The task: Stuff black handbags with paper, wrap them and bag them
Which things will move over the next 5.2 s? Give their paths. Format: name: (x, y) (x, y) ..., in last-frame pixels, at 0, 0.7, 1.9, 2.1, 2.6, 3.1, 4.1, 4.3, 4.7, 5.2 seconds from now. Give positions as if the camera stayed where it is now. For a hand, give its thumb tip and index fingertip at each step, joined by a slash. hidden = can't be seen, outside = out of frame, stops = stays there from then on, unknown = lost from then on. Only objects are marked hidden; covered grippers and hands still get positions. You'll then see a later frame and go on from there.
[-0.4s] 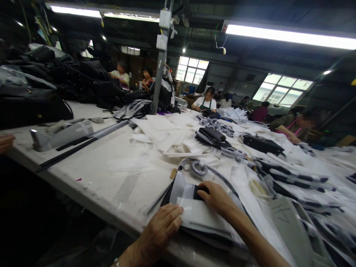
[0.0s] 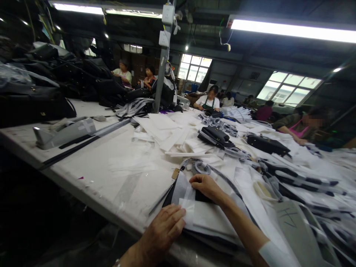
clear tape strip: outside outside outside outside outside outside (194, 235) (192, 223) (190, 215) (191, 221)
left hand: (178, 229)/(185, 224) (174, 226)/(186, 212) (180, 233)/(190, 225) (180, 233)/(191, 226) (181, 233)/(192, 225) (186, 235)/(196, 229) (184, 233)/(193, 230) (186, 230)/(192, 230) (184, 221)/(187, 228) (183, 220)/(188, 224)
right hand: (193, 185)/(189, 184) (189, 195)/(185, 185) (194, 192)/(190, 192) (195, 192)/(191, 190) outside (194, 266)/outside (205, 243)/(189, 235) (197, 224)/(197, 234) (193, 211)/(197, 223) (198, 223)/(199, 234)

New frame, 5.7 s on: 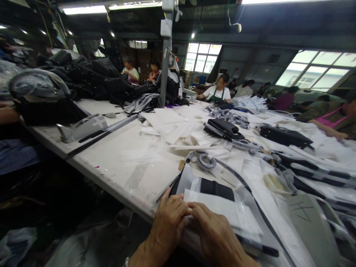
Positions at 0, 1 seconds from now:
left hand: (185, 214)/(192, 212) (185, 200)/(188, 204)
right hand: (198, 217)/(188, 218) (196, 198)/(197, 203)

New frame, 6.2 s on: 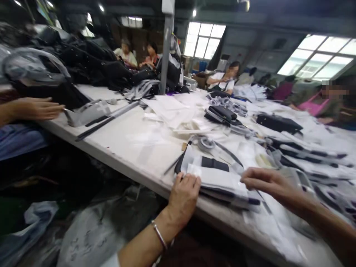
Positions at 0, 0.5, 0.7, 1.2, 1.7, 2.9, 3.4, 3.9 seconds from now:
short clear tape piece: (239, 182) (193, 170) (191, 170) (191, 172) (193, 173) hidden hidden hidden
left hand: (198, 189)/(201, 180) (197, 189)/(201, 180) (197, 188)/(200, 179) (196, 189)/(200, 179) (195, 187)/(200, 179) (196, 174)/(196, 175) (191, 148)/(190, 144) (195, 154)/(189, 152)
right hand: (237, 176)/(241, 182) (200, 177)/(201, 179) (197, 176)/(198, 177) (196, 176)/(195, 174) (198, 154)/(197, 146) (213, 197)/(211, 167) (215, 203)/(211, 184) (243, 198)/(220, 200)

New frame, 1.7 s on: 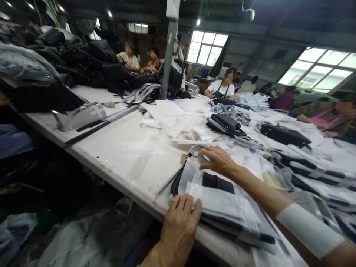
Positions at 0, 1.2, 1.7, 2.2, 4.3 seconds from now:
black handbag wrapped in white sheets: (218, 201) (218, 201) (226, 199) (224, 207) (288, 237)
left hand: (195, 212)/(201, 201) (196, 193)/(196, 194) (192, 162)/(191, 156) (196, 169)/(189, 165) (288, 162)/(264, 163)
right hand: (199, 168)/(199, 158) (217, 227)/(214, 186) (219, 236)/(215, 210) (254, 234)/(224, 228) (309, 259)/(269, 230)

